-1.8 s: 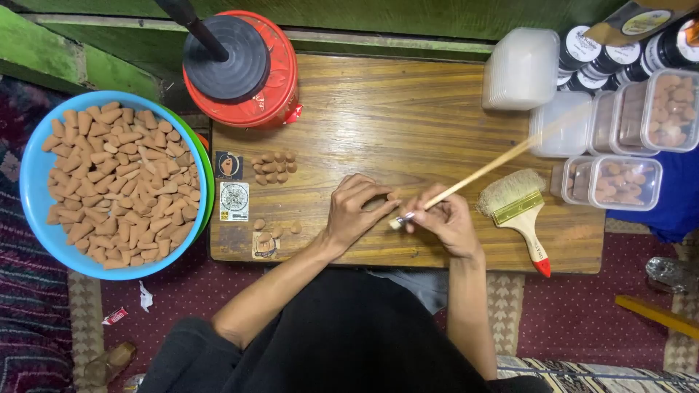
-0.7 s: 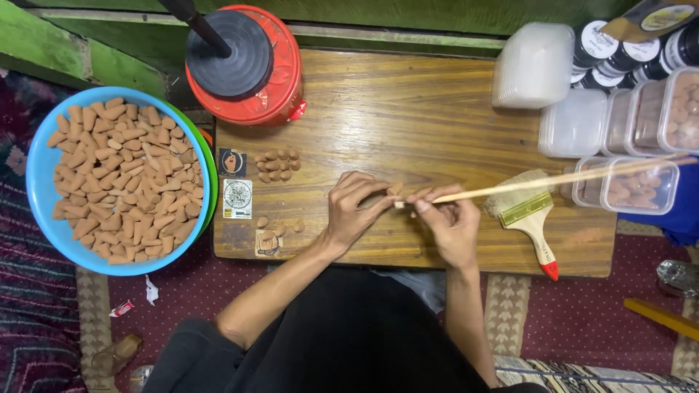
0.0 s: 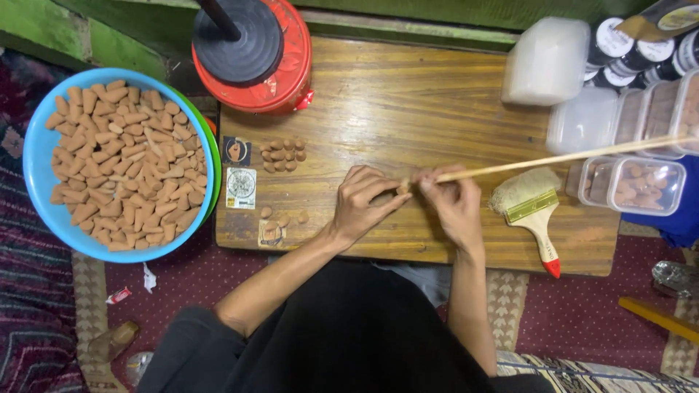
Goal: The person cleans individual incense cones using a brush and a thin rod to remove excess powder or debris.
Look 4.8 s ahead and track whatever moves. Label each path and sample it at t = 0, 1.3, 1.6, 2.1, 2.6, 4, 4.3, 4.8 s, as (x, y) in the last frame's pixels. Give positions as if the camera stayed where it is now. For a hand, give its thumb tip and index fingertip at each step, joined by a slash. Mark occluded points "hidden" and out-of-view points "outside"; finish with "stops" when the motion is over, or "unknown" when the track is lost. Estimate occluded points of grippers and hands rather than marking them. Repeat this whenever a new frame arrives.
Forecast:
long thin wooden paintbrush: (541, 162) (546, 141) (553, 158) (540, 166) (545, 170) (530, 163) (528, 160) (530, 168)
right hand: (417, 181)/(424, 177) (421, 176)/(423, 170) (431, 174)/(433, 170) (424, 190)/(427, 181) (412, 189)/(416, 182) (419, 187)/(427, 179) stops

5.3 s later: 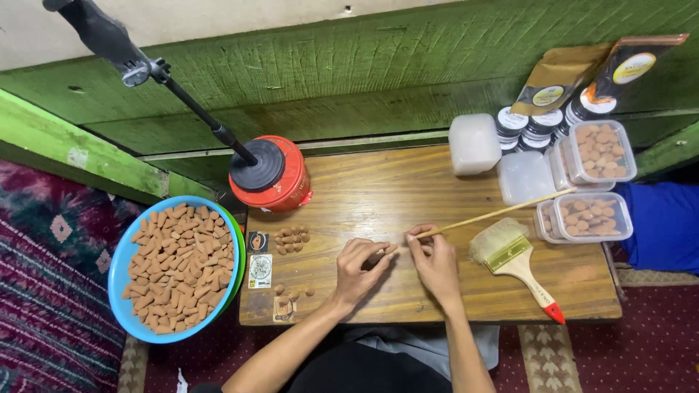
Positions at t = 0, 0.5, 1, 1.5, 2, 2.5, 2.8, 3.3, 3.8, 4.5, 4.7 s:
long thin wooden paintbrush: (484, 216) (470, 216) (482, 209) (480, 202) (489, 202) (491, 209) (473, 219) (490, 230) (510, 235) (496, 224) (506, 212)
brown incense cone: (391, 249) (392, 247) (386, 241) (383, 237) (370, 231) (374, 240) (371, 240) (375, 238) (380, 240) (383, 242) (385, 242)
left hand: (392, 253)/(390, 245) (388, 252)/(387, 243) (387, 246)/(383, 238) (380, 243)/(378, 232) (371, 236)/(366, 226) (377, 245)/(368, 237) (375, 242)/(368, 234) (375, 241)/(369, 236) (381, 245)/(376, 238) (385, 247)/(382, 241) (387, 247)/(385, 242)
right hand: (408, 236)/(410, 232) (400, 248)/(405, 242) (399, 238)/(403, 232) (399, 227)/(404, 223) (399, 223)/(408, 219) (400, 228)/(404, 227) (405, 235)/(413, 233) (397, 239)/(408, 237) (414, 231)/(419, 231) (404, 241)/(415, 239) (410, 230)/(416, 228)

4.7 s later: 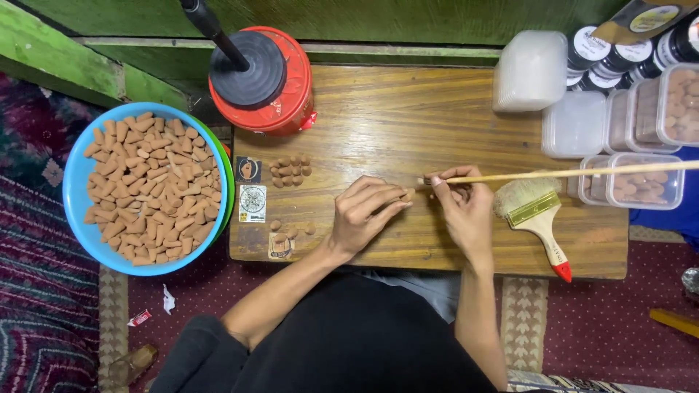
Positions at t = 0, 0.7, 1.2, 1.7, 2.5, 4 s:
long thin wooden paintbrush: (557, 174) (565, 188) (558, 192) (556, 202) (535, 197) (553, 172)
left hand: (409, 199)/(408, 194) (406, 199)/(403, 192) (407, 197)/(400, 187) (410, 191)/(412, 177) (405, 196)/(405, 183) (405, 203)/(411, 194)
right hand: (434, 179)/(441, 177) (433, 188)/(441, 184) (439, 184)/(448, 181) (446, 191)/(458, 192) (438, 191)/(450, 190) (415, 201)/(411, 189)

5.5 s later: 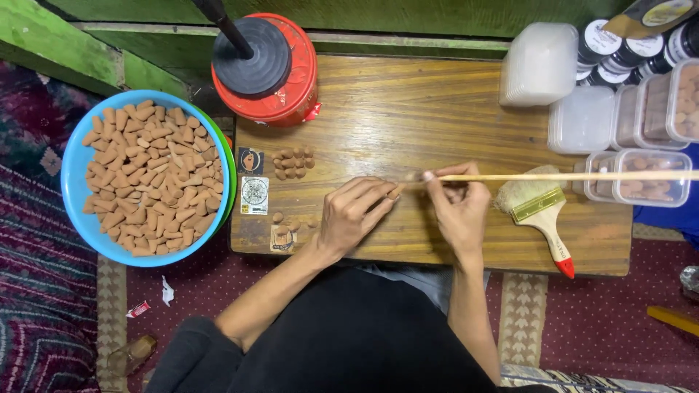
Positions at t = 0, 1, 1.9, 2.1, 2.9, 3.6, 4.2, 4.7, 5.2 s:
long thin wooden paintbrush: (552, 177) (535, 183) (540, 164) (538, 171) (545, 202) (556, 194) (548, 178) (539, 184) (551, 195)
right hand: (428, 178)/(435, 174) (409, 197)/(422, 192) (422, 182)/(433, 179) (411, 192)/(425, 188) (426, 200)/(441, 198) (436, 180)/(446, 180) (431, 173)/(440, 171) (410, 204)/(427, 199) (427, 185)/(439, 185)

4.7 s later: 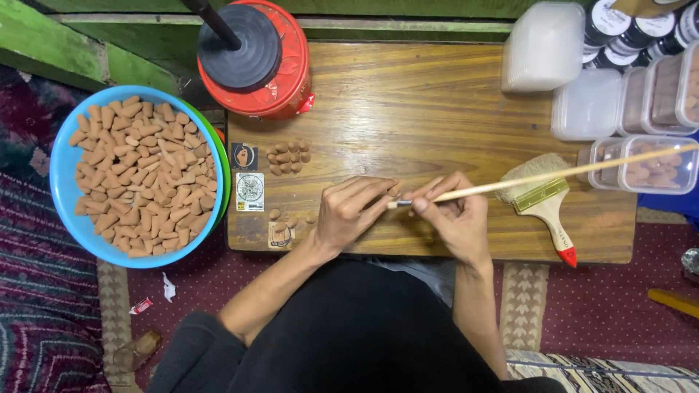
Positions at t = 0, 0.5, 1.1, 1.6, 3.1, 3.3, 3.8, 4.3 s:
long thin wooden paintbrush: (541, 177) (553, 188) (550, 180) (546, 179) (515, 154) (529, 170) (568, 175) (539, 164)
right hand: (408, 200)/(425, 194) (426, 180)/(437, 179) (414, 186)/(412, 176) (412, 207)/(428, 188) (414, 180)/(431, 174) (417, 189)/(437, 182) (437, 168)/(450, 169) (426, 179)/(442, 180)

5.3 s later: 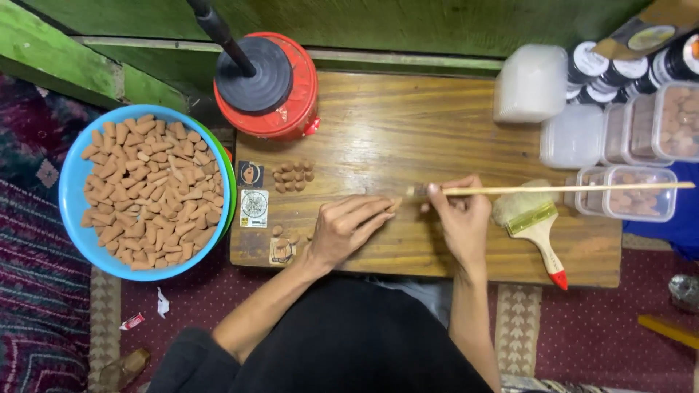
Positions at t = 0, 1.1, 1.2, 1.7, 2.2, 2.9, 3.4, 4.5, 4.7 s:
long thin wooden paintbrush: (548, 189) (518, 197) (521, 194) (537, 212) (520, 184) (537, 177) (516, 180) (538, 190) (523, 186)
brown incense cone: (394, 204) (393, 202) (393, 201) (402, 205) (395, 205) (392, 201) (386, 201) (385, 188) (384, 189)
left hand: (391, 212)/(396, 205) (390, 208)/(388, 192) (391, 209)/(389, 192) (405, 214)/(402, 194) (399, 208)/(397, 188) (396, 206)/(396, 190) (391, 206)/(390, 188) (386, 195)/(385, 174) (383, 196)/(387, 169)
right hand: (433, 189)/(442, 188) (442, 198)/(452, 198) (424, 196)/(437, 196) (409, 206)/(407, 198) (422, 209)/(438, 200) (426, 184)/(440, 184) (409, 209)/(424, 202) (443, 185)/(454, 186) (437, 192)/(447, 191)

